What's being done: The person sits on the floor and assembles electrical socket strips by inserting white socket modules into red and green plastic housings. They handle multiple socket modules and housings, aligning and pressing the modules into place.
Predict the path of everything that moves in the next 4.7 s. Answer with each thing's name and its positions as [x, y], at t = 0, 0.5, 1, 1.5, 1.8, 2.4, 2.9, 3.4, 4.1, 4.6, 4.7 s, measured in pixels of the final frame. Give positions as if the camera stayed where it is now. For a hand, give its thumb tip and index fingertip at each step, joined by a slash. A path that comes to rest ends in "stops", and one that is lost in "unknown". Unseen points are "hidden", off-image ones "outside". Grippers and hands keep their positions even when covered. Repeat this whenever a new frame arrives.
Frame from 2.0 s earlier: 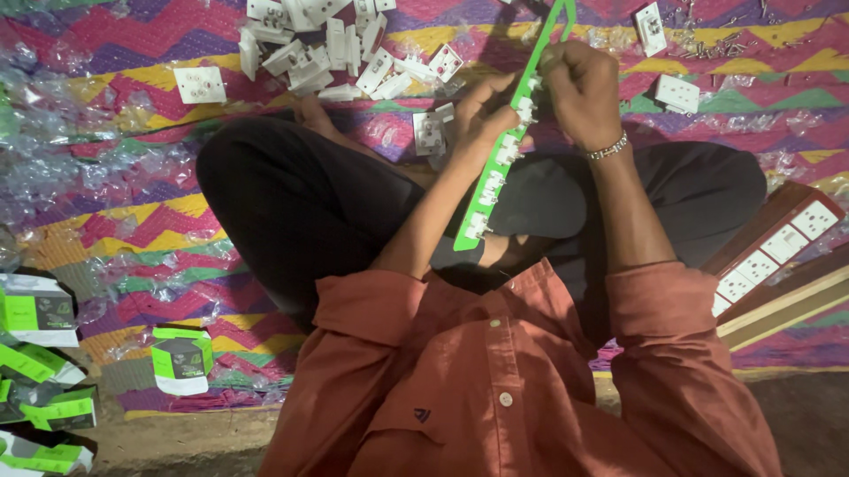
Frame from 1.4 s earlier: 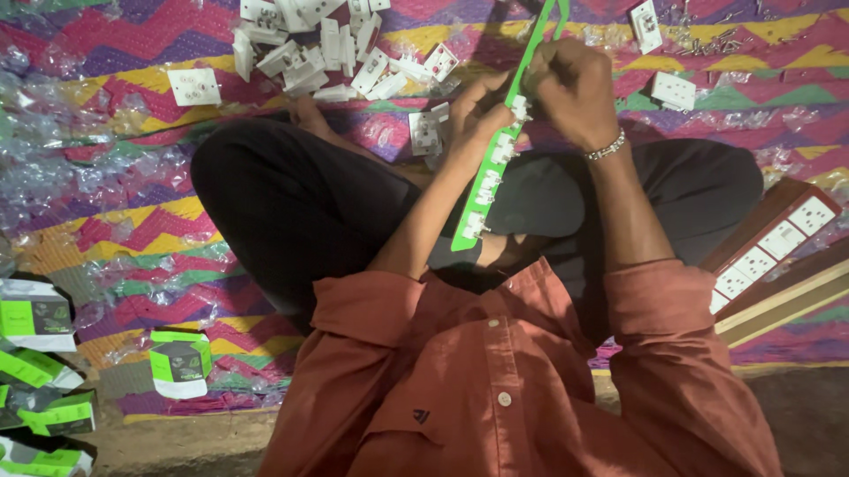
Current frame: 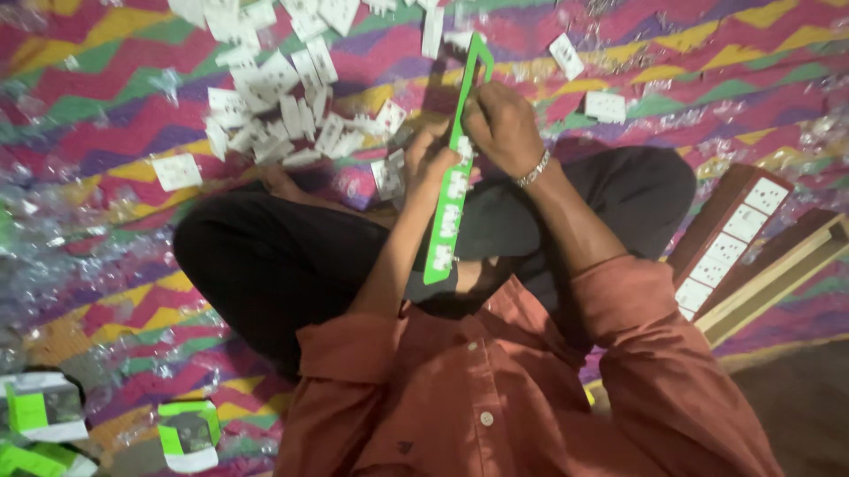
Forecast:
green plastic faceplate with sockets: [456, 159] [450, 164] [415, 133] [377, 91] [396, 91] [401, 111] [402, 116] [407, 128] [419, 124] stops
white switch module: [566, 56] [566, 56] [566, 56] [566, 56] [560, 49] [542, 39] [490, 61] [484, 108] [467, 101] stops
left hand: [456, 153]/[456, 128] [453, 146]/[453, 117] [430, 127]/[400, 47] [420, 139]/[434, 62] [421, 136]/[429, 48] [427, 145]/[426, 55] [427, 148]/[427, 58] [424, 148]/[447, 74] [434, 153]/[450, 73] stops
right hand: [469, 102]/[478, 103] [466, 102]/[474, 103] outside [598, 278]/[619, 242] [542, 56]/[566, 23] [551, 34]/[548, 12] [496, 74]/[496, 53] [488, 86]/[484, 78] [584, 14]/[577, 21] [609, 8]/[612, 3] [588, 30]/[595, 20]

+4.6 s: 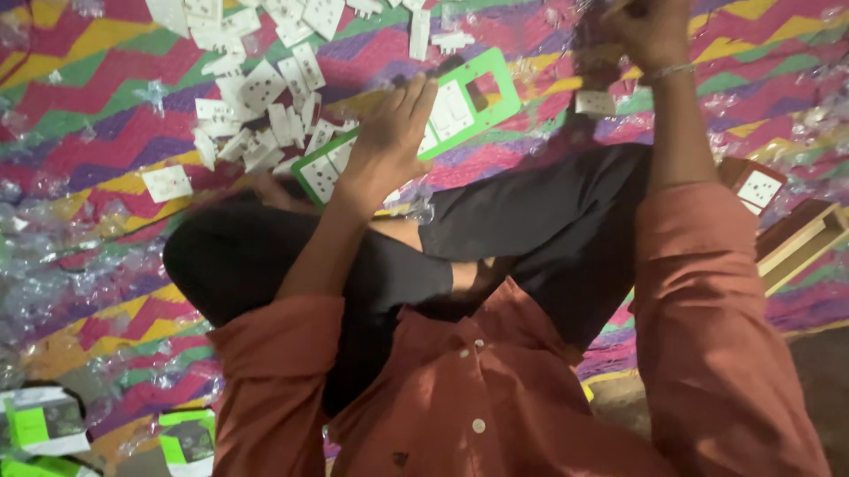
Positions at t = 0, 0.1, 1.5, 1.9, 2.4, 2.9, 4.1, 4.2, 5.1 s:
green plastic faceplate with sockets: [407, 129] [407, 128] [416, 133] [417, 140] [418, 141] [420, 114] [436, 171] [439, 168] [442, 167]
white switch module: [455, 106] [456, 105] [465, 110] [464, 120] [465, 121] [458, 91] [436, 115] [441, 112] [446, 114]
left hand: [425, 162]/[433, 82] [426, 159]/[434, 80] [430, 162]/[440, 89] [426, 152]/[446, 95] [420, 150]/[445, 103] [438, 155]/[448, 76] [413, 155]/[459, 119] [419, 154]/[469, 125] [427, 152]/[478, 133]
right hand: [598, 4]/outside [578, 27]/[585, 17] [486, 90]/[485, 85] [469, 104]/[467, 95] [465, 108]/[470, 94] [548, 14]/[550, 13] [519, 70]/[516, 68] [492, 102]/[492, 94] [471, 118]/[468, 108]

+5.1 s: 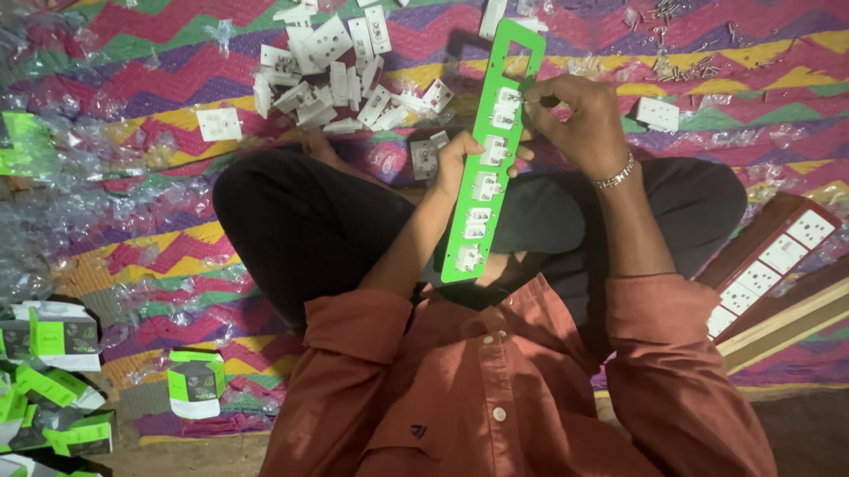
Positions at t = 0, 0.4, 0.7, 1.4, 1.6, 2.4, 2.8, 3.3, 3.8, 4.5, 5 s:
green plastic faceplate with sockets: [492, 152] [483, 164] stops
white switch module: [508, 98] [500, 97] [497, 96] [498, 92] [496, 91] [495, 91] [499, 89] [493, 89] stops
left hand: [481, 134]/[534, 124] [467, 136]/[514, 114] [465, 135]/[510, 117] [474, 128]/[508, 127] [471, 125]/[509, 120] [471, 121]/[510, 116] [476, 119]/[514, 115] [484, 125]/[501, 116] [488, 124]/[498, 109] [481, 109]/[500, 116] [484, 112]/[496, 116]
right hand: [532, 107]/[532, 96] [526, 104]/[523, 91] [526, 103]/[525, 89] [517, 88]/[525, 95] [517, 86]/[525, 86] [518, 98]/[518, 82] [519, 87]/[525, 95] [515, 93]/[518, 88] [515, 99]/[514, 85] [511, 101]/[511, 89] [508, 96]/[513, 101]

